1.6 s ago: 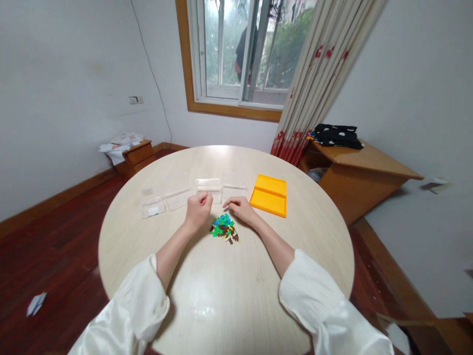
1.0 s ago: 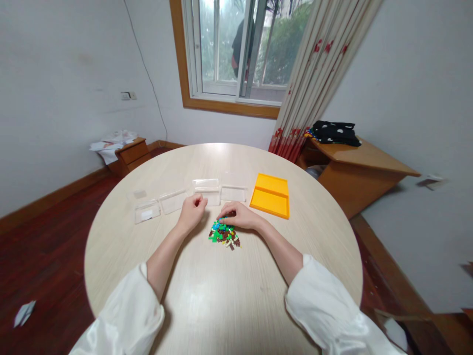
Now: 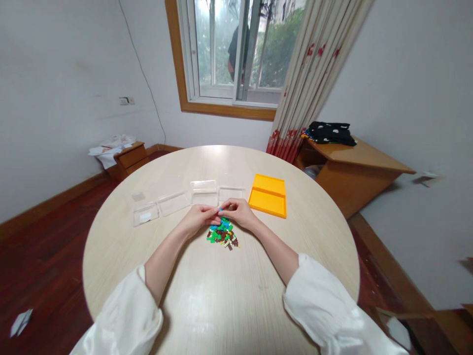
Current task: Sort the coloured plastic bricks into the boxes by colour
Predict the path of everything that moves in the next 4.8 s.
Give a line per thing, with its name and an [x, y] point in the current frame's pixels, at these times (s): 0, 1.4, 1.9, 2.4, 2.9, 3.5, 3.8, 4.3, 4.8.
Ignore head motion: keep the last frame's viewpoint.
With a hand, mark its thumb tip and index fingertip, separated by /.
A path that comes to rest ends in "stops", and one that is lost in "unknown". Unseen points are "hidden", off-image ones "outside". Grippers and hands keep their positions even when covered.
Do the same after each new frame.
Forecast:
small blue brick: [220, 210] [214, 206] [213, 206] [212, 205] [212, 205] [212, 205] [212, 206] [211, 205] [194, 192]
left hand: [221, 210]/[221, 215] [216, 207]/[213, 210] [215, 206]/[213, 210] [213, 206]/[212, 208] [213, 206]/[212, 208] [214, 206]/[212, 208] [213, 206]/[212, 208] [214, 206]/[211, 208] [196, 193]/[193, 193]
right hand: [216, 214]/[220, 212] [227, 220]/[219, 220] [226, 222]/[219, 221] [226, 221]/[221, 221] [226, 221]/[222, 219] [224, 220]/[222, 218] [222, 219]/[222, 216] stops

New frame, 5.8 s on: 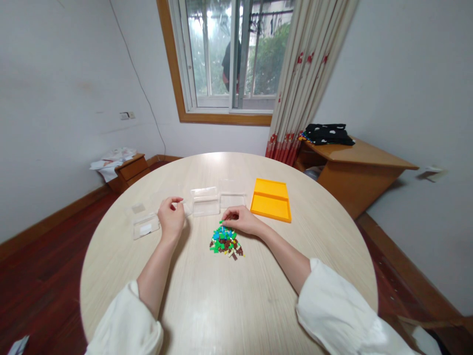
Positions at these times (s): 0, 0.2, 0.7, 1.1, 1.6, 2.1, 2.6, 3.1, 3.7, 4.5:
small green brick: [221, 223] [221, 221] [220, 217] [209, 203] [209, 204] stops
small brown brick: hidden hidden hidden hidden hidden hidden hidden hidden [226, 239] [236, 198]
left hand: [180, 205]/[184, 201] [204, 211]/[206, 210] [221, 219]/[224, 218] [208, 206]/[212, 204] [208, 211]/[208, 204] [208, 210]/[209, 204] [199, 206]/[197, 216] [197, 206]/[196, 216] stops
right hand: [222, 225]/[223, 223] [222, 223]/[222, 222] [219, 222]/[222, 219] [221, 221]/[220, 217] [222, 228]/[221, 227] [226, 245]/[220, 239] [228, 242]/[224, 241] [227, 249]/[222, 244] [228, 243]/[225, 240] [235, 201]/[234, 199]

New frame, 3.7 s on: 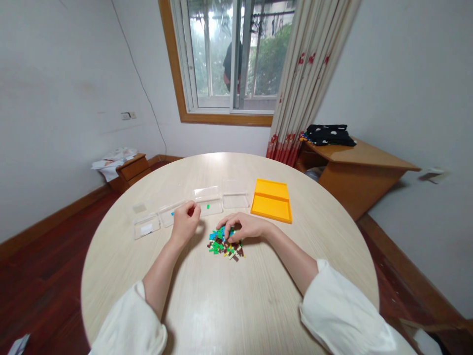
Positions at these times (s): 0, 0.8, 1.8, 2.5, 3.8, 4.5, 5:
small brown brick: [227, 240] [237, 199] [236, 203] hidden [239, 204] stops
left hand: [198, 207]/[196, 217] [195, 207]/[195, 215] [197, 214]/[199, 212] [200, 214]/[202, 209] [211, 231]/[215, 235] [214, 222]/[214, 224] [213, 221]/[214, 221]
right hand: [229, 244]/[225, 241] [236, 202]/[235, 199] [232, 212]/[228, 208] [228, 215]/[223, 214] [226, 229]/[220, 232] stops

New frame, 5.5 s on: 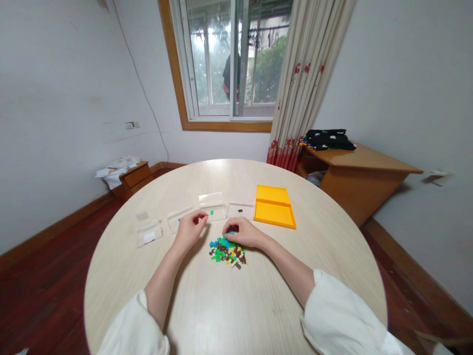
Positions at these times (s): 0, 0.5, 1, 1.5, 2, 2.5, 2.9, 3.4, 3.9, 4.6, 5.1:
small blue brick: hidden hidden hidden hidden hidden [230, 234] [224, 236] [221, 230] [222, 225] [181, 216] [182, 218]
left hand: [207, 217]/[209, 218] [197, 218]/[204, 210] [210, 221]/[216, 219] [222, 228]/[223, 229] [202, 217]/[205, 217] [203, 217]/[205, 214] [212, 221]/[215, 222] [219, 231]/[222, 228] [222, 230]/[222, 230] [182, 217]/[184, 215] [209, 224]/[210, 226]
right hand: [227, 237]/[223, 237] [225, 235]/[223, 236] [223, 224]/[227, 232] [222, 226]/[225, 233] [229, 236]/[223, 236] [227, 238]/[222, 238] [223, 239]/[219, 239] [221, 231]/[220, 234] [221, 228]/[220, 232] [220, 230]/[219, 232] [230, 233]/[224, 235]

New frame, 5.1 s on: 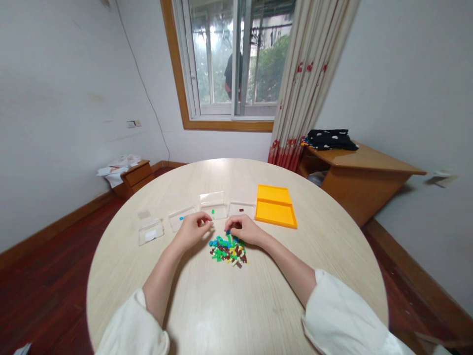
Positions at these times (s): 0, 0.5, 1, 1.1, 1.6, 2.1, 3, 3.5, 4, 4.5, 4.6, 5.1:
small white brick: hidden hidden hidden hidden hidden hidden hidden [217, 230] [217, 228] [220, 226] [221, 224] [275, 206]
left hand: [211, 223]/[211, 225] [221, 248]/[221, 244] [222, 238]/[219, 241] [221, 238]/[218, 239] [215, 246]/[215, 244] [215, 244]/[216, 244] [218, 238]/[213, 238] [220, 234]/[217, 231] [221, 230]/[217, 228] [224, 227]/[217, 225] [224, 226]/[218, 225] [218, 226]/[217, 230]
right hand: [231, 233]/[225, 234] [233, 233]/[228, 235] [233, 235]/[226, 237] [232, 235]/[227, 237] [232, 234]/[227, 236] [232, 233]/[227, 236] [232, 234]/[227, 237] [231, 234]/[227, 236] [227, 232]/[222, 230] [220, 229]/[218, 228] [224, 224]/[222, 224] [276, 206]/[273, 206]

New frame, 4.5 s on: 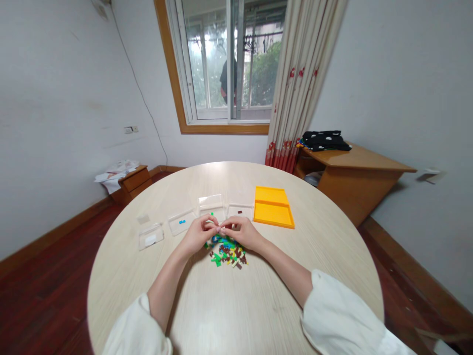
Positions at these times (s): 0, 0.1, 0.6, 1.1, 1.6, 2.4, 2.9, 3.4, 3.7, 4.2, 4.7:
small white brick: [220, 228] [221, 226] [273, 207] [271, 213] stops
small green brick: hidden hidden hidden hidden hidden [225, 242] [232, 227] [228, 216] [218, 215] [216, 218] [216, 218]
left hand: [224, 229]/[217, 227] [223, 228]/[217, 227] [218, 228]/[216, 233] [214, 226]/[203, 234] [217, 230]/[212, 237] [215, 234]/[215, 237] [213, 229]/[218, 225] [215, 231]/[219, 230] [214, 233]/[217, 234] [203, 223]/[202, 214] [204, 229]/[207, 225]
right hand: [220, 231]/[218, 230] [224, 226]/[221, 226] [273, 206]/[271, 207] [243, 231]/[238, 231] [233, 239]/[229, 240] [226, 245]/[224, 245] [232, 229]/[229, 228] [230, 219]/[224, 215] [223, 218]/[217, 210] [223, 219]/[219, 217] [225, 224]/[221, 222]

